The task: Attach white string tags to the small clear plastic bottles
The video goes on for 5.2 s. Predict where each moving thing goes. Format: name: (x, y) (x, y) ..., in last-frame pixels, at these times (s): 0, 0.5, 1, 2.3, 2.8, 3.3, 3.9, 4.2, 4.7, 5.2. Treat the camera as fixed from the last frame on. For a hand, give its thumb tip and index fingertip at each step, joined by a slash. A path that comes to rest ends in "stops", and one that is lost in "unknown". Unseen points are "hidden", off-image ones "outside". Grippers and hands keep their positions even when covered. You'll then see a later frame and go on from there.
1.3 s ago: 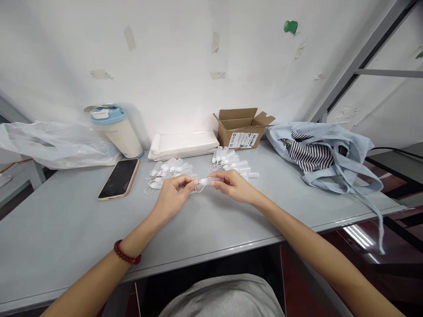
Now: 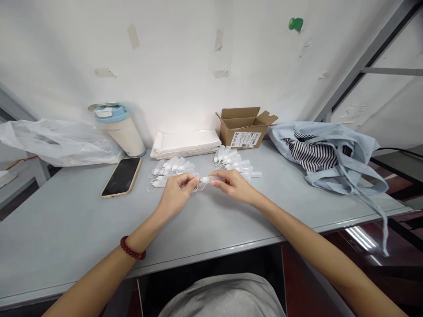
small clear bottle with white cap and string: (210, 180) (210, 179) (188, 176) hidden hidden hidden hidden hidden hidden hidden
small clear bottle with white cap and string: hidden hidden hidden (226, 168) (222, 171) (221, 174) (221, 175) (221, 175) (221, 176) (216, 177)
left hand: (200, 178)/(199, 189) (201, 177)/(198, 188) (179, 173)/(172, 186) (201, 182)/(201, 180) (207, 185)/(206, 193) (206, 181)/(203, 190) stops
right hand: (210, 181)/(208, 184) (210, 181)/(206, 181) (233, 163)/(229, 163) (228, 165)/(224, 166) (222, 172)/(220, 168) (222, 175)/(220, 170) (222, 178)/(220, 172) (222, 177)/(220, 172) (222, 178)/(220, 173) (216, 179)/(216, 175)

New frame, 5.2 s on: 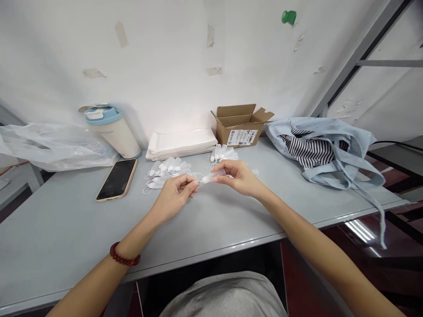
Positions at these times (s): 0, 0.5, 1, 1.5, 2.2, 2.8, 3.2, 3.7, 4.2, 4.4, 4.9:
small clear bottle with white cap and string: (213, 177) (212, 179) (213, 180) (212, 182) (212, 181) (211, 183) (212, 184) (181, 173) hidden hidden hidden
left hand: (201, 182)/(197, 191) (202, 183)/(200, 192) (199, 179)/(199, 187) (201, 184)/(199, 193) (200, 181)/(199, 191) (200, 183)/(198, 194) (201, 185)/(199, 196) (170, 170)/(169, 178) (166, 172)/(155, 187) (166, 172)/(157, 187) (166, 171)/(159, 185)
right hand: (212, 179)/(212, 175) (209, 181)/(209, 178) (208, 184)/(208, 181) (208, 187)/(206, 182) (206, 186)/(204, 183) (205, 188)/(204, 185) (206, 189)/(205, 187) (222, 168)/(221, 165) (233, 164)/(229, 162) (236, 163)/(233, 161) (237, 166)/(238, 168)

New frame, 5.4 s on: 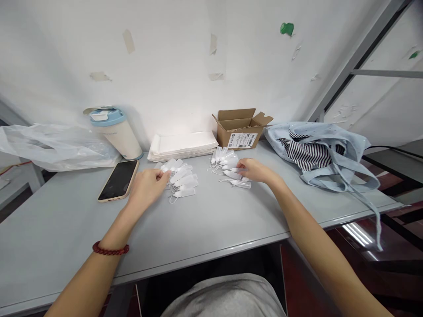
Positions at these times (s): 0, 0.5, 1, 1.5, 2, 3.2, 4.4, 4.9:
small clear bottle with white cap and string: (233, 174) (225, 169) (217, 175) (216, 177) (214, 178) (212, 179) (210, 183) (209, 183)
left hand: (170, 172)/(164, 186) (195, 180)/(194, 181) (204, 189)/(203, 193) (203, 183)/(200, 194) (203, 185)/(201, 193) (198, 179)/(198, 196) (200, 187)/(198, 196) (193, 175)/(191, 192)
right hand: (242, 173)/(238, 172) (224, 167)/(220, 170) (218, 172)/(213, 175) (216, 176)/(212, 177) (216, 177)/(211, 177) (212, 180)/(208, 177) (209, 185)/(208, 183) (206, 185)/(205, 183)

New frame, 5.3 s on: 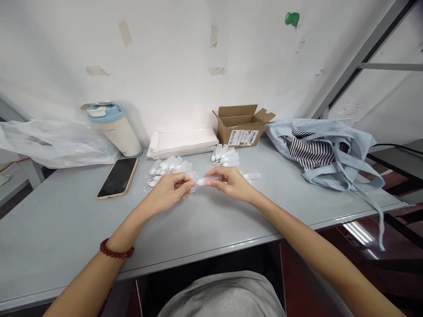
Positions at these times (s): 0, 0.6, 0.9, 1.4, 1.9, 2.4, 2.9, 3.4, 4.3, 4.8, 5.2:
small clear bottle with white cap and string: (208, 180) (210, 177) (209, 179) (185, 177) hidden hidden hidden hidden hidden hidden hidden
small clear bottle with white cap and string: hidden hidden hidden hidden (243, 181) (240, 179) (233, 179) (226, 184) (222, 182) stops
left hand: (197, 182)/(191, 193) (187, 175)/(182, 187) (195, 180)/(192, 189) (174, 174)/(169, 185) (171, 183)/(164, 194) (175, 175)/(172, 187) (187, 178)/(180, 193) (204, 186)/(206, 182) (195, 174)/(193, 184) (204, 180)/(201, 191) (204, 180)/(201, 192)
right hand: (206, 182)/(204, 180) (209, 178)/(207, 178) (208, 180)/(206, 178) (228, 166)/(229, 167) (254, 182)/(253, 173) (240, 181)/(241, 179) (230, 183)/(228, 182) (220, 189)/(218, 188) (214, 186)/(214, 183) stops

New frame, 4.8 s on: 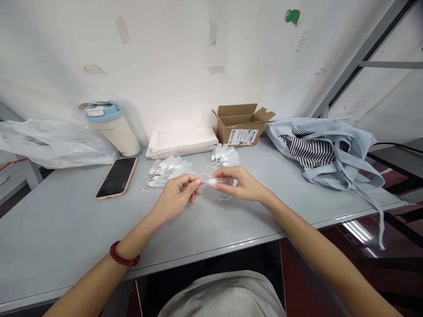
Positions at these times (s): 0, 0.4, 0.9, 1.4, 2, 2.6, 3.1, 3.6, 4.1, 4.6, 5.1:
small clear bottle with white cap and string: (222, 182) (222, 182) (221, 185) (219, 186) (220, 183) (217, 186) (171, 159) hidden hidden hidden hidden
small clear bottle with white cap and string: hidden hidden hidden hidden hidden hidden (236, 186) (237, 186) (226, 179) (223, 181) (222, 180)
left hand: (204, 180)/(201, 191) (204, 180)/(201, 192) (205, 183)/(201, 195) (204, 185)/(202, 196) (202, 182)/(201, 191) (204, 186)/(202, 195) (159, 160)/(159, 167) (161, 167)/(155, 184) (199, 185)/(200, 187) (203, 190)/(204, 193) (201, 187)/(203, 195)
right hand: (213, 186)/(213, 185) (213, 187)/(213, 185) (213, 189)/(214, 188) (209, 190)/(213, 190) (211, 187)/(214, 187) (209, 191)/(213, 190) (227, 170)/(227, 170) (241, 191)/(234, 187) (223, 187)/(221, 183) (220, 188)/(219, 184) (219, 187)/(218, 184)

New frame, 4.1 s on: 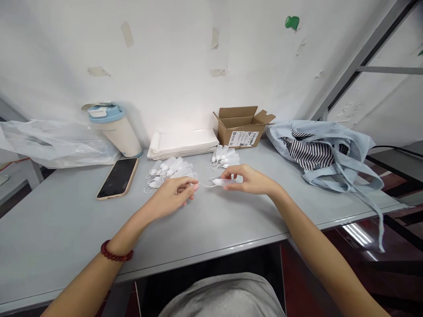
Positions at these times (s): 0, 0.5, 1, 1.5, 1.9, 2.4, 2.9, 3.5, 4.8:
small clear bottle with white cap and string: (227, 180) (224, 182) (223, 181) (222, 185) (221, 186) (220, 189) (218, 188) (217, 183) (211, 180)
left hand: (200, 186)/(201, 188) (204, 191)/(205, 195) (202, 189)/(203, 196) (203, 190)/(203, 201) (203, 191)/(204, 201) (202, 196)/(199, 209) (204, 194)/(200, 208) (204, 186)/(204, 191) (199, 185)/(196, 193)
right hand: (224, 188)/(222, 185) (221, 189)/(220, 185) (220, 188)/(219, 185) (218, 192)/(217, 188) (218, 192)/(217, 189) (214, 194)/(211, 193) (212, 193)/(207, 189) (211, 187)/(209, 187) (212, 184)/(209, 182)

